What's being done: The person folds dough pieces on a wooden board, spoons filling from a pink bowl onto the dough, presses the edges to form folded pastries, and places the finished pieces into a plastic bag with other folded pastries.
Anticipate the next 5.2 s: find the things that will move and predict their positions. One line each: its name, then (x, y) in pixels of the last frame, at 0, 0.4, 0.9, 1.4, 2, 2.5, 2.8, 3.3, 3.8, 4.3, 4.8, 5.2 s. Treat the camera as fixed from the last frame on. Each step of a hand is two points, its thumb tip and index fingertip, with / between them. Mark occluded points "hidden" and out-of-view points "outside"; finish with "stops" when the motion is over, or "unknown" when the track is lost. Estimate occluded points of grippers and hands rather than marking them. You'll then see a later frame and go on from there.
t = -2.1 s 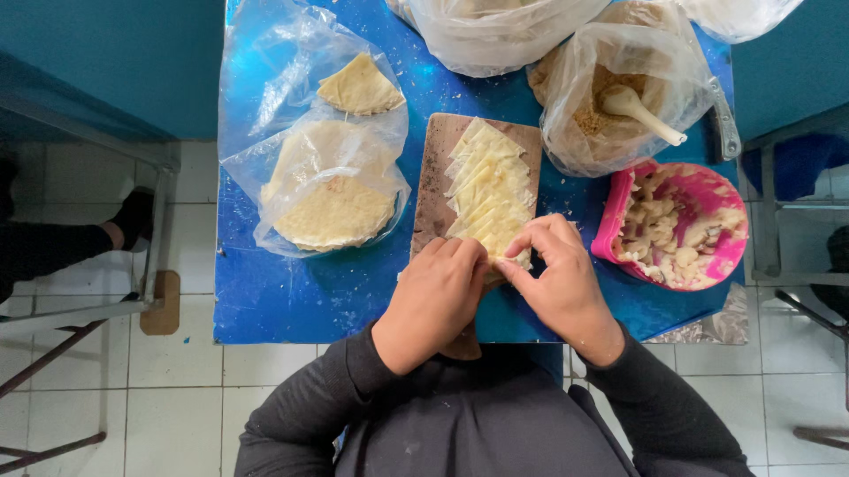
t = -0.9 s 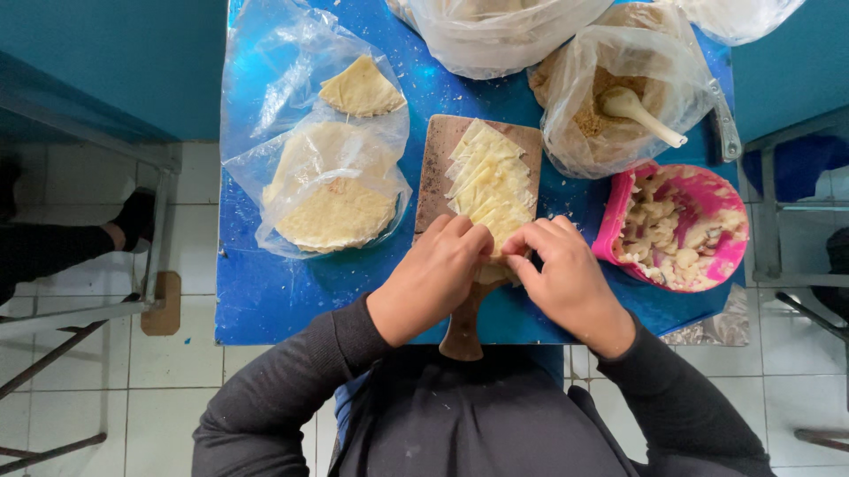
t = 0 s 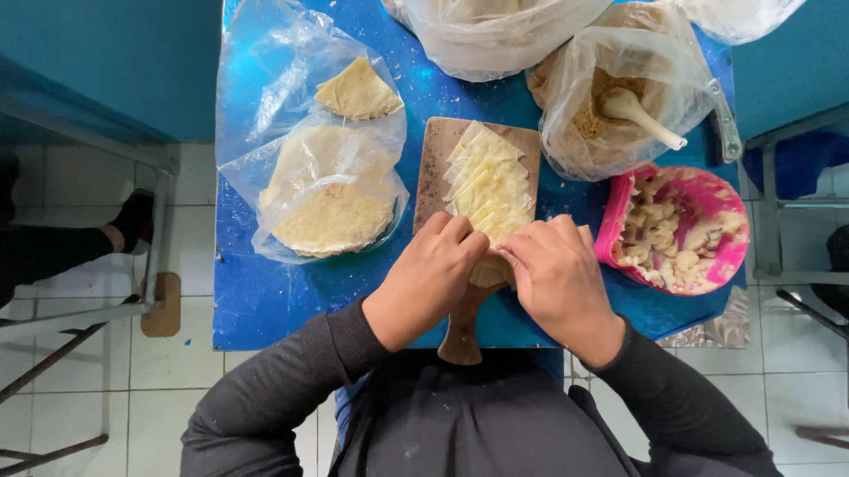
cream plastic spoon: (639, 117) (639, 117) (639, 117) (639, 117) (639, 117) (639, 90) (637, 92) (669, 123) (527, 247) (572, 220) (635, 116) (635, 116)
thin dough wrapper roll: (492, 250) (490, 244) (491, 232) hidden hidden hidden hidden hidden hidden hidden hidden hidden
left hand: (464, 269)/(475, 255) (463, 263)/(472, 251) (469, 259)/(472, 239) (450, 259)/(467, 242) (460, 261)/(455, 260) (474, 267)/(464, 242) (473, 268)/(471, 243) (472, 270)/(466, 240) (471, 262)/(466, 236) (473, 264)/(469, 231) (480, 267)/(486, 234) (481, 272)/(487, 238)
right hand: (505, 256)/(504, 247) (504, 255)/(499, 241) (495, 241)/(500, 224) (584, 35)/outside (677, 175)/(686, 154) (655, 95)/(651, 81) (666, 66)/(663, 71) (734, 106)/(715, 112) (560, 258)/(559, 250) (625, 218)/(613, 212) (591, 207)/(609, 189) (524, 276)/(533, 270)

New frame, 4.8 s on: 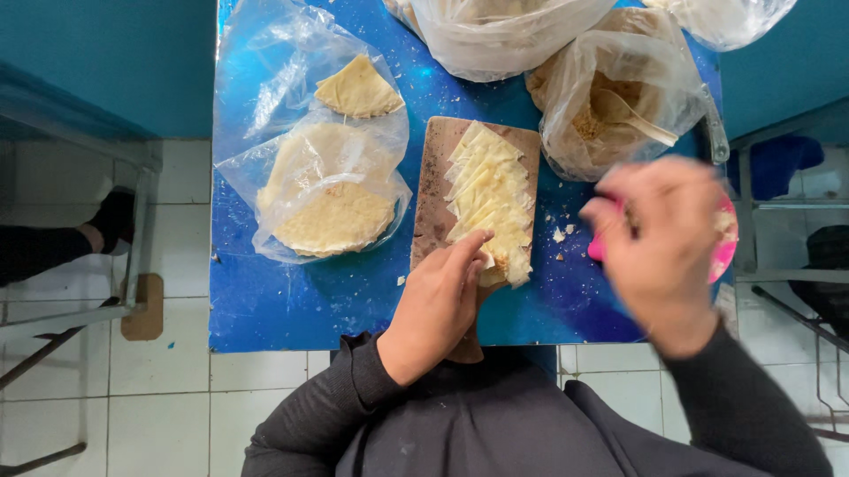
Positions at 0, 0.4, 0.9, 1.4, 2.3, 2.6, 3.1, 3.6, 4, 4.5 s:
thin dough wrapper roll: (499, 261) (500, 263) (499, 269) (495, 270) (493, 258) (494, 256) (492, 241) (488, 246) (491, 245) (494, 236)
left hand: (482, 266)/(488, 233) (483, 271)/(489, 237) (484, 282)/(497, 261) (486, 302)/(491, 266) (482, 263)/(483, 249) (485, 270)/(485, 256) (475, 239)/(480, 233) (474, 249)/(479, 239) (470, 261)/(478, 245) (470, 250)/(473, 238)
right hand: (592, 207)/(610, 189) (524, 274)/(533, 269) (516, 270)/(519, 257) (510, 270)/(509, 261) (510, 264)/(512, 251) (511, 267)/(503, 247) (506, 239)/(508, 230) (501, 251)/(502, 243) (502, 241)/(502, 233) (502, 234)/(500, 227)

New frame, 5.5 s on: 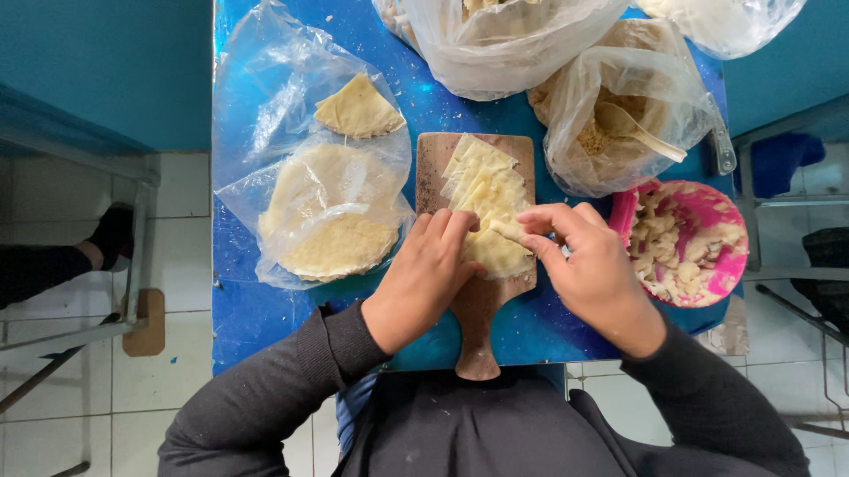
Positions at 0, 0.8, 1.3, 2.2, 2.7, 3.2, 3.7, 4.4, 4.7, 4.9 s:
cream plastic spoon: (638, 133) (638, 133) (645, 119) (537, 251) (552, 245) (632, 136) stops
left hand: (474, 269)/(477, 227) (473, 273)/(472, 240) (475, 268)/(469, 245) (467, 262)/(460, 255) (473, 267)/(469, 248) (472, 263)/(469, 257) (488, 266)/(488, 249) (481, 276)/(498, 253) stops
right hand: (528, 239)/(526, 218) (651, 158)/(678, 119) (663, 103)/(651, 103) (559, 257)/(552, 244) (579, 265)/(573, 248) (610, 207)/(619, 176) (523, 271)/(531, 265) (523, 259)/(530, 245) (518, 267)/(529, 249) (523, 271)/(539, 249)

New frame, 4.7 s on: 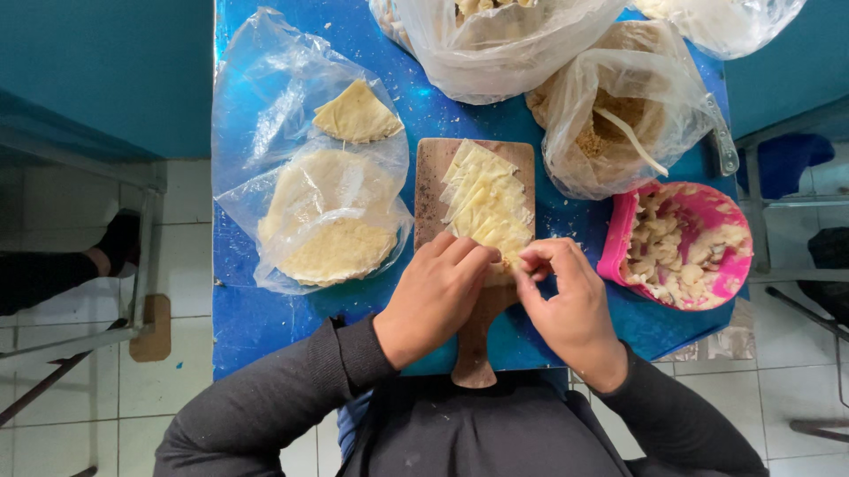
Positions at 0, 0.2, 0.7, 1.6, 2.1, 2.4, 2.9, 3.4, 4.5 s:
thin dough wrapper roll: (505, 266) (505, 265) (503, 266) (502, 262) (504, 259) (501, 255) (503, 249) (499, 246) (512, 207)
left hand: (482, 277)/(493, 259) (485, 274)/(494, 260) (486, 275)/(493, 261) (488, 273)/(489, 265) (493, 260)/(487, 251) (474, 272)/(488, 259) (472, 260)/(486, 255) (471, 260)/(485, 249) (500, 346)/(500, 304)
right hand: (517, 270)/(529, 252) (523, 274)/(538, 252) (516, 277)/(528, 266) (516, 263)/(516, 259) (515, 265)/(521, 256) (519, 265)/(509, 253) (514, 254)/(519, 241) (512, 249)/(509, 241) (519, 215)/(517, 202)

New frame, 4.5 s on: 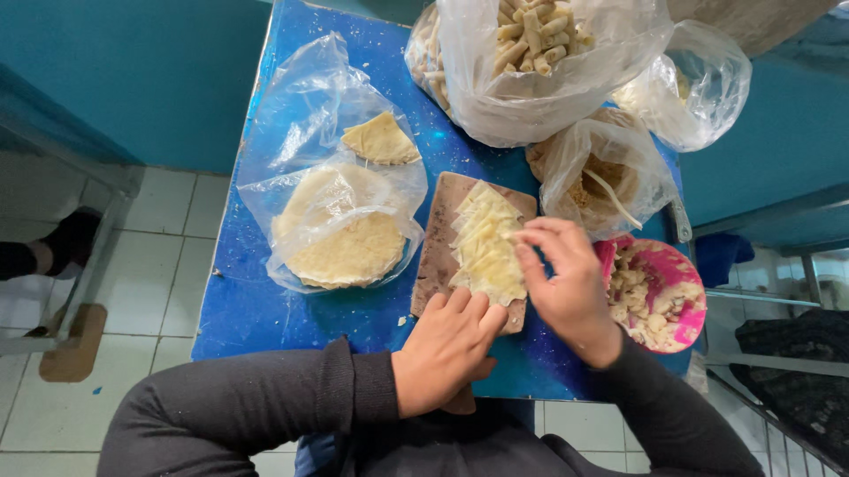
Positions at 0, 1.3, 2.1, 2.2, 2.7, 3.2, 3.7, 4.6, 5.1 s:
cream plastic spoon: (612, 197) (614, 178) (631, 190) (633, 188) (634, 190) (551, 271) (525, 295) (615, 195) (615, 195)
left hand: (487, 372)/(493, 327) (475, 280)/(472, 268) (475, 276)/(468, 266) (476, 275)/(469, 268) (481, 273)/(484, 259) (480, 274)/(479, 256) (481, 275)/(482, 262) (477, 286)/(490, 278) (488, 289)/(490, 282)
right hand: (519, 245)/(519, 232) (632, 174)/(632, 173) (659, 190)/(658, 192) (661, 188)/(660, 189) (663, 192)/(662, 193) (581, 274)/(575, 267) (559, 335)/(542, 308) (612, 235)/(617, 211) (513, 299)/(525, 296)

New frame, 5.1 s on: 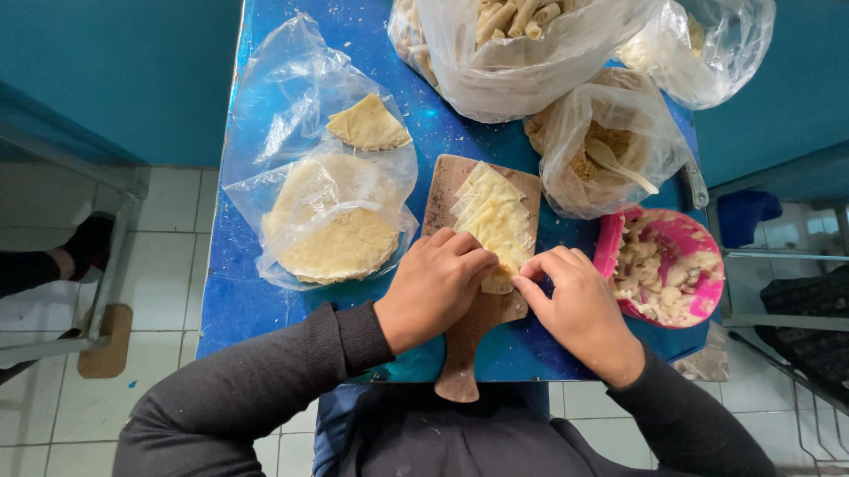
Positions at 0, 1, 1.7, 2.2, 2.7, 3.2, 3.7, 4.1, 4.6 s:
thin dough wrapper roll: (501, 272) (498, 275) (498, 264) (499, 259) (500, 253) (495, 246) (498, 230) (531, 187) hidden
left hand: (489, 273)/(491, 266) (477, 280)/(492, 266) (480, 270)/(487, 251) (476, 269)/(488, 259) (477, 263)/(487, 254) (483, 255)/(483, 249) (471, 259)/(470, 245) (470, 260)/(461, 251) (471, 259)/(459, 250)
right hand: (517, 281)/(529, 277) (514, 292)/(508, 271) (508, 269)/(515, 259) (510, 262)/(509, 255) (511, 265)/(508, 252) (507, 257)/(505, 243) (507, 246)/(502, 225) (543, 198)/(547, 190) (612, 145)/(633, 146)

